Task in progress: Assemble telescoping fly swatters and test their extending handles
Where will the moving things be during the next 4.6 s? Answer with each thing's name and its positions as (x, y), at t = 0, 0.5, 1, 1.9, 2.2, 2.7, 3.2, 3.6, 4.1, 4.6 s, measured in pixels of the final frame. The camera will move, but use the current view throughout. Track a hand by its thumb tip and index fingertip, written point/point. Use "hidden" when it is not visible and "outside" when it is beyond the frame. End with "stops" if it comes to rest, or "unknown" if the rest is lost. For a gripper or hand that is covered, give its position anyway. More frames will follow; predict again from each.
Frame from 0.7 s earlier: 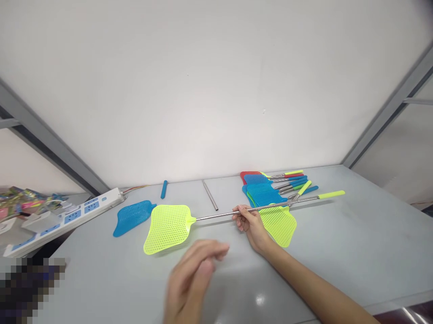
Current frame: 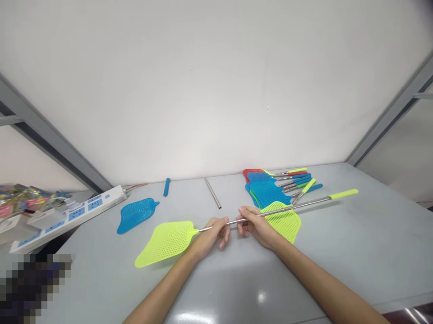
neon yellow telescoping fly swatter: (236, 221) (236, 233) (236, 235) (238, 219) (238, 218) (240, 217) (241, 222) (240, 225) (240, 229) (240, 223)
left hand: (228, 218)/(227, 240) (233, 230)/(226, 251) (234, 232)/(225, 255) (210, 214)/(216, 235) (211, 214)/(218, 235) (219, 215)/(222, 236) (221, 218)/(220, 240) (222, 220)/(219, 243) (225, 223)/(223, 247) (221, 219)/(229, 240)
right hand: (242, 209)/(242, 222) (238, 222)/(251, 247) (236, 225)/(249, 252) (242, 209)/(253, 225) (252, 199)/(258, 220) (254, 200)/(261, 219) (255, 205)/(262, 227) (254, 207)/(260, 231) (248, 213)/(250, 238) (247, 207)/(250, 230)

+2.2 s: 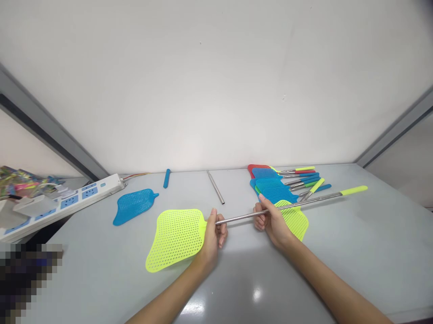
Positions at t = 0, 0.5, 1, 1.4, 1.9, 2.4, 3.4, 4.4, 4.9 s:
neon yellow telescoping fly swatter: (245, 216) (248, 215) (249, 220) (248, 223) (247, 228) (247, 221) (246, 221) (248, 227) (247, 229)
left hand: (216, 210)/(222, 233) (224, 212)/(227, 234) (227, 215)/(226, 239) (228, 217)/(225, 242) (232, 220)/(228, 246) (227, 216)/(234, 239) (204, 210)/(216, 222) (211, 218)/(222, 236) (214, 220)/(224, 241)
right hand: (261, 196)/(267, 219) (263, 198)/(271, 218) (264, 203)/(272, 227) (263, 205)/(270, 231) (256, 211)/(259, 238) (256, 205)/(259, 230) (250, 213)/(249, 243) (246, 217)/(246, 252) (245, 218)/(245, 254)

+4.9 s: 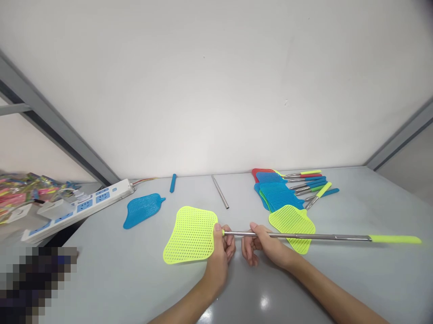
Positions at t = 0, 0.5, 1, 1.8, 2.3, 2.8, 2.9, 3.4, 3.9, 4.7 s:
neon yellow telescoping fly swatter: (252, 234) (252, 235) (253, 236) (253, 237) (253, 236) (246, 236) (246, 234) (249, 224) (250, 221) (250, 218)
left hand: (219, 225)/(228, 245) (220, 225)/(230, 246) (223, 227)/(235, 249) (227, 228)/(237, 249) (227, 229)/(238, 251) (218, 228)/(232, 248) (218, 227)/(231, 244) (215, 221)/(225, 235) (215, 221)/(225, 229) (210, 218)/(220, 226)
right hand: (249, 223)/(250, 260) (248, 224)/(249, 259) (247, 226)/(248, 261) (247, 226)/(260, 260) (247, 226)/(259, 260) (243, 225)/(252, 262) (243, 224)/(255, 255) (253, 211)/(266, 233) (260, 207)/(271, 227) (274, 199)/(276, 213)

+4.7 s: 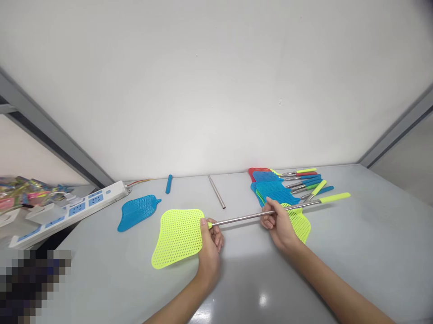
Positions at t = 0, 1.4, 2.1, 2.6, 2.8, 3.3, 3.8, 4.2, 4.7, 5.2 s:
neon yellow telescoping fly swatter: (245, 218) (249, 222) (248, 225) (248, 226) (247, 226) (248, 227) (250, 229) (249, 230) (249, 231) (248, 225)
left hand: (205, 219)/(215, 227) (211, 222)/(221, 240) (211, 225)/(223, 247) (211, 225)/(221, 249) (211, 226)/(220, 248) (210, 227)/(219, 249) (212, 227)/(220, 249) (212, 227)/(220, 250) (212, 228)/(220, 251) (213, 222)/(221, 243)
right hand: (269, 198)/(272, 212) (275, 199)/(270, 214) (273, 203)/(268, 223) (271, 205)/(267, 223) (269, 207)/(265, 225) (267, 210)/(264, 229) (266, 213)/(264, 233) (264, 215)/(263, 236) (261, 217)/(264, 239) (262, 207)/(258, 231)

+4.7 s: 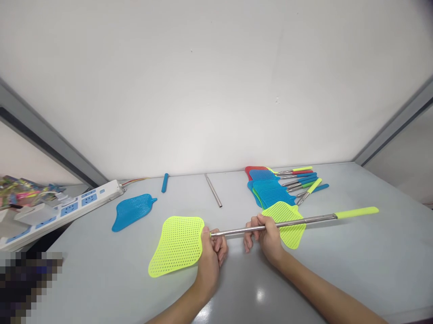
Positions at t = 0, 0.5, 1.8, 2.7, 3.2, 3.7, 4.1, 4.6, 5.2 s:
neon yellow telescoping fly swatter: (245, 230) (245, 224) (248, 217) (243, 213) (243, 215) (245, 215) (244, 214) (247, 218) (243, 219)
left hand: (208, 227)/(217, 250) (209, 222)/(217, 242) (213, 223)/(224, 235) (206, 221)/(217, 234) (211, 224)/(222, 237) (214, 226)/(224, 234) (210, 223)/(222, 236) (216, 223)/(226, 242) (213, 223)/(221, 242)
right hand: (258, 216)/(260, 238) (258, 206)/(254, 230) (292, 195)/(295, 194) (292, 192)/(286, 189) (283, 190)/(285, 188) (291, 187)/(288, 186) (294, 186)/(285, 187) (291, 188)/(293, 205) (287, 192)/(288, 209)

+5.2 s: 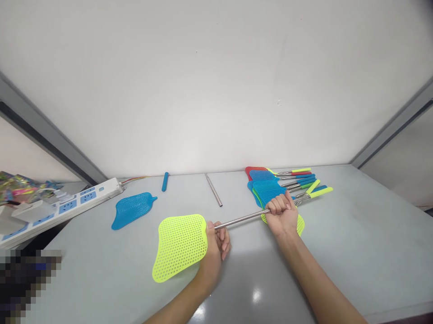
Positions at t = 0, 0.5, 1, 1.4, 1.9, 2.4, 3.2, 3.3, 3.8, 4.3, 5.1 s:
left hand: (214, 221)/(222, 241) (213, 222)/(222, 240) (213, 223)/(222, 241) (213, 223)/(222, 241) (214, 223)/(223, 242) (221, 222)/(228, 243) (262, 266)/(270, 282) (268, 277)/(281, 286) (235, 237)/(241, 228) (233, 236)/(226, 245) (229, 232)/(225, 245)

